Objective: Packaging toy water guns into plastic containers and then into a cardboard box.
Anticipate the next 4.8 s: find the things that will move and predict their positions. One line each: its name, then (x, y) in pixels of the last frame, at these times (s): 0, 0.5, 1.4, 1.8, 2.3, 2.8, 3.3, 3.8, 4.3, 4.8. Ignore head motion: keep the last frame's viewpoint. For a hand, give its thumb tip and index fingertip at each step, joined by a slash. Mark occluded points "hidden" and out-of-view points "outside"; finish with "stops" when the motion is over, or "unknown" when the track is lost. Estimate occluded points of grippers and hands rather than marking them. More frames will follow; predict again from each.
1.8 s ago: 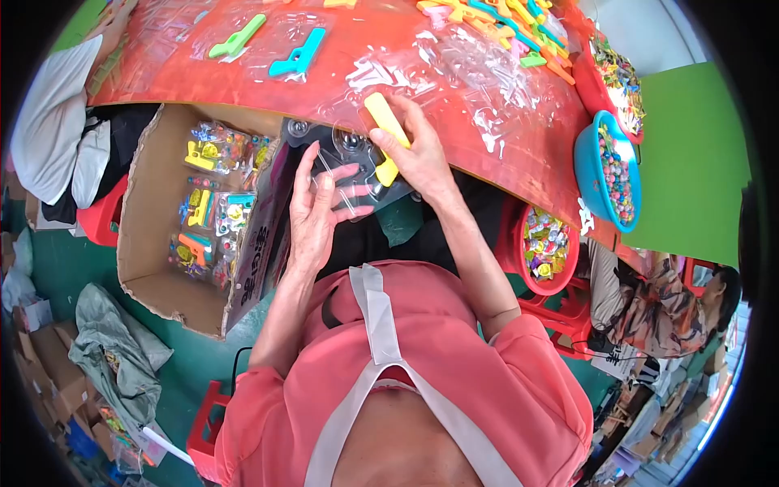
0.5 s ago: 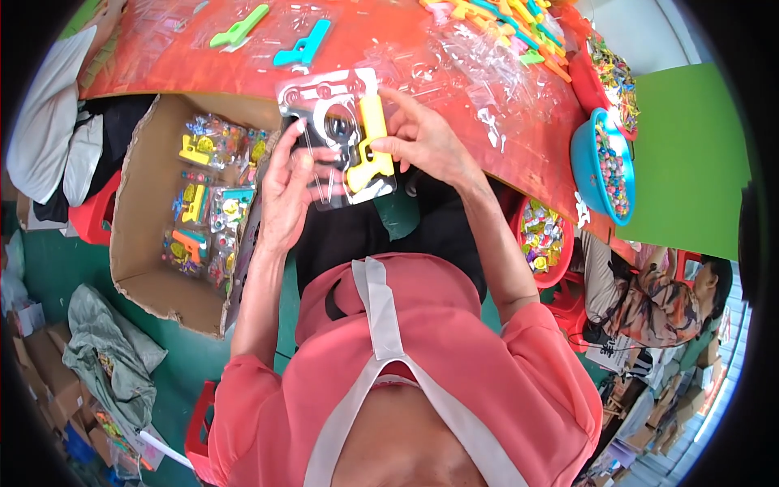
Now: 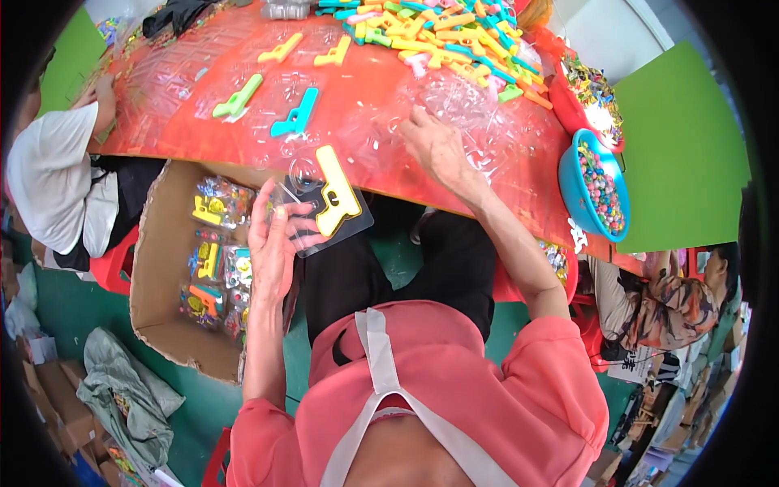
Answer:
yellow toy water gun: (337, 195) (338, 110) (394, 87) stops
clear plastic blister tray: (319, 202) (313, 110) (374, 82) stops
yellow toy water gun: hidden hidden hidden hidden (399, 159) (389, 165) (383, 169) (370, 143) (366, 148) (366, 148)
clear plastic blister tray: hidden (465, 110) (410, 153) (373, 125) (362, 166) (360, 162) (358, 153) (335, 138) (326, 141) (326, 141)
clear plastic blister tray: hidden hidden hidden hidden hidden hidden hidden (511, 150) (503, 146) (488, 124)
left hand: (280, 207)/(273, 180) (288, 111)/(277, 96) (366, 121)/(370, 108) (339, 111)/(329, 93) (343, 126)/(336, 103) (345, 127)/(341, 96) (354, 123)/(348, 95) (371, 155)/(365, 126) (477, 162)/(462, 144) (463, 112)/(457, 109)
right hand: (416, 146)/(407, 131) (441, 133)/(439, 119) (443, 117)/(422, 104) (408, 45)/(407, 33) (423, 154)/(397, 142) (394, 194)/(381, 149) (393, 187)/(383, 149) (526, 143)/(544, 132) (525, 121)/(541, 118) (509, 121)/(515, 119)

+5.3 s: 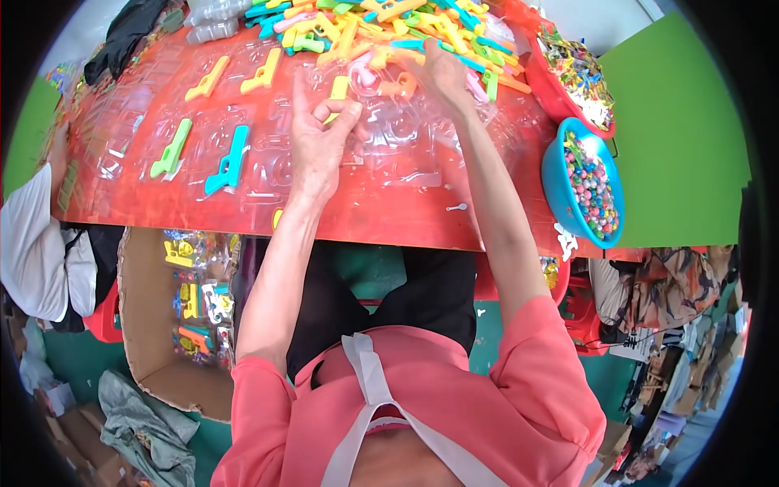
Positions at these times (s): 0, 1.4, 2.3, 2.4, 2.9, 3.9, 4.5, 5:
orange toy water gun: hidden (393, 286) (494, 221) stops
clear plastic blister tray: (392, 140) (374, 275) (478, 207) stops
light orange toy water gun: hidden hidden hidden hidden (422, 101) (407, 212) (390, 207) (391, 205)
clear plastic blister tray: hidden (401, 157) (356, 164) (360, 160) (355, 161) (381, 205) (371, 177) (362, 189)
clear plastic blister tray: hidden hidden hidden hidden hidden (485, 167) (513, 130) (352, 140)
left hand: (358, 108)/(299, 78) (341, 257)/(335, 222) (329, 155)/(326, 129) (326, 151)/(325, 129) (341, 151)/(341, 132) (354, 185)/(360, 164) (474, 180)/(457, 159) (319, 135)/(316, 111)
right hand: (404, 60)/(427, 52) (434, 157)/(450, 137) (415, 102)/(422, 82) (412, 70)/(421, 52) (435, 87)/(426, 75) (472, 191)/(488, 170) (538, 169)/(542, 160) (407, 99)/(400, 66)

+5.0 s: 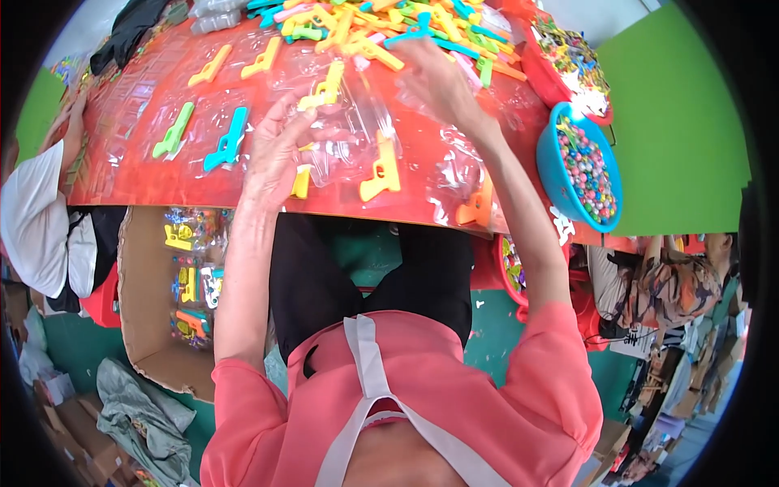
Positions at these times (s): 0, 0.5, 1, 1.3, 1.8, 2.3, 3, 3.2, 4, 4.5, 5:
yellow-orange toy water gun: hidden (377, 31) (408, 144) (406, 157) (403, 168) (406, 169) (398, 194) (391, 195) (467, 192) stops
clear plastic blister tray: (347, 116) (318, 126) (381, 147) (379, 156) (353, 170) (357, 175) (371, 191) (362, 196) (442, 170) (439, 173) (443, 184)
clear plastic blister tray: hidden hidden hidden hidden hidden hidden (444, 94) (444, 94) (444, 94) (456, 75) (420, 118)
left hand: (314, 110)/(313, 90) (308, 119)/(312, 100) (348, 127)/(352, 109) (349, 136)/(360, 116) (325, 145)/(333, 119) (334, 144)/(342, 119) (336, 177)/(342, 144) (313, 171)/(321, 145) (435, 147)/(399, 108) (442, 172)/(421, 128) (367, 107)/(395, 68)
right hand: (402, 81)/(395, 49) (389, 40)/(390, 16) (431, 178)/(416, 158) (415, 183)/(419, 168) (383, 188)/(376, 176) (390, 198)/(375, 182) (391, 184)/(385, 153) (402, 185)/(404, 150) (500, 126)/(505, 114) (478, 66)/(490, 58) (456, 112)/(455, 83)

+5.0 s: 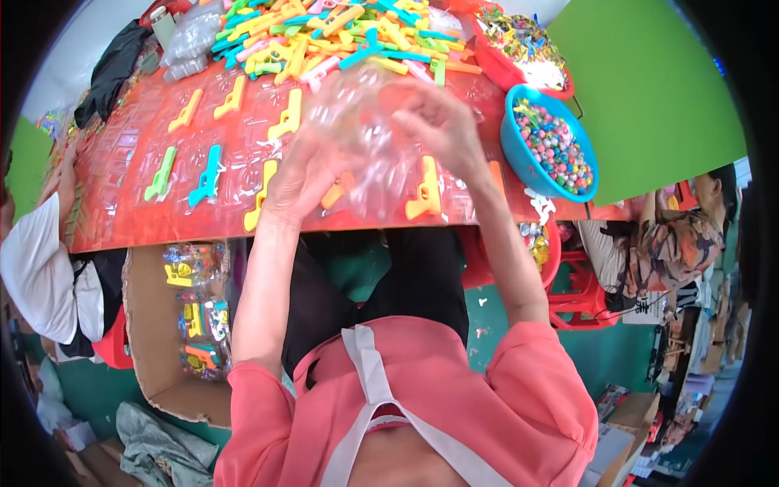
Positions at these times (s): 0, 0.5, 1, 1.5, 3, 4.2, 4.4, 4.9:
pink toy water gun: (319, 72) (319, 72) (319, 72) (319, 72) (319, 72) (319, 76) (332, 71) (373, 60)
clear plastic blister tray: (363, 128) (349, 207) (327, 215) (268, 225) (326, 195) (281, 194) (278, 180) (310, 147)
left hand: (306, 128)/(336, 88) (382, 247)/(303, 130) (363, 260)/(284, 131) (207, 189)/(254, 137) (335, 219)/(284, 127) (234, 161)/(301, 134) (247, 149)/(286, 135) (269, 117)/(319, 107)
right hand: (400, 116)/(394, 89) (347, 176)/(352, 166) (339, 182)/(350, 173) (489, 90)/(495, 89) (396, 161)/(404, 155) (320, 83)/(328, 66) (334, 85)/(327, 64) (385, 75)/(389, 55)

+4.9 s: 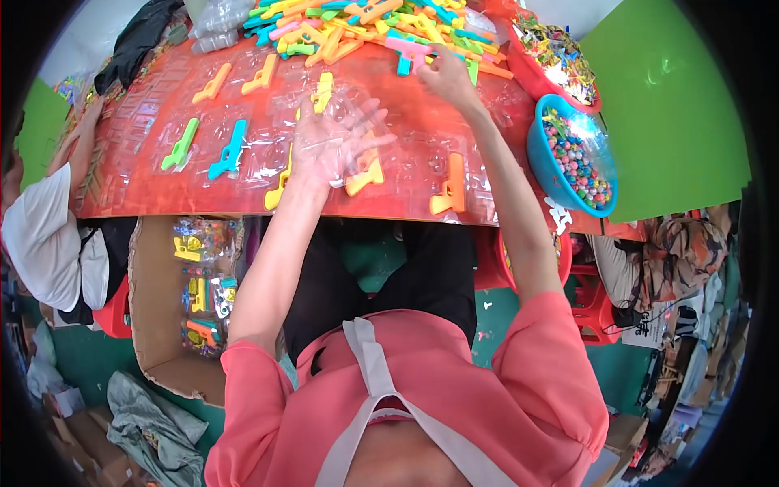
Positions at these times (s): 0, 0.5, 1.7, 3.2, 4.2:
pink toy water gun: (410, 52) (395, 109) (423, 137) (397, 78) (444, 68)
clear plastic blister tray: (341, 131) (362, 131) (395, 142) (368, 83) (363, 80)
teal toy water gun: (407, 62) (407, 62) (407, 62) (410, 68) (579, 71)
left hand: (302, 96)/(353, 92) (334, 88)/(381, 87) (373, 114)/(387, 96) (368, 112)/(371, 93) (461, 66)/(454, 65)
right hand: (421, 69)/(426, 50) (410, 125)/(420, 109) (426, 144)/(419, 113) (420, 81)/(423, 68) (612, 85)/(606, 81)

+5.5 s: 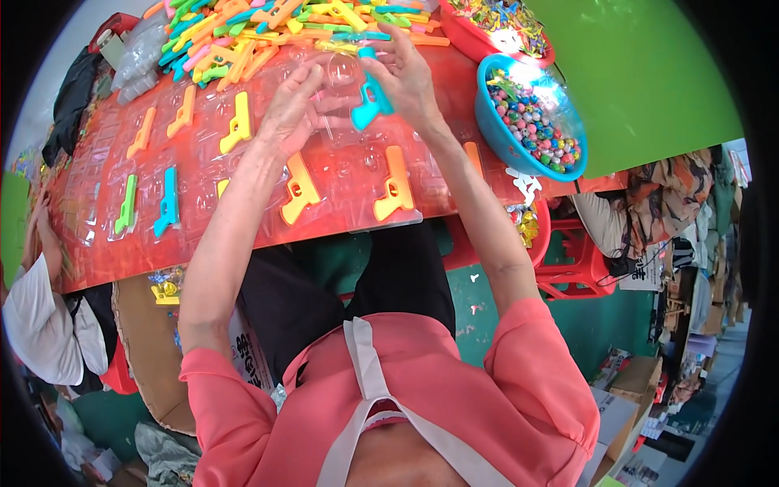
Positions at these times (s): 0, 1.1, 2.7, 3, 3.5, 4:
clear plastic blister tray: (344, 88) (362, 82) (365, 79) (365, 79) hidden hidden
pink toy water gun: hidden outside (594, 97) (540, 77) (386, 67) (356, 75)
clear plastic blister tray: hidden hidden (555, 78) (454, 42) (322, 80) (288, 104)
left hand: (320, 63)/(332, 59) (348, 65)/(337, 64) (453, 109)/(452, 99) (448, 70)/(440, 61) (319, 102)/(292, 74) (288, 118)/(232, 106)
right hand: (366, 58)/(381, 30) (518, 16)/(513, 16) (578, 89)/(583, 90) (519, 66)/(521, 59) (366, 77)/(374, 56) (347, 86)/(355, 73)

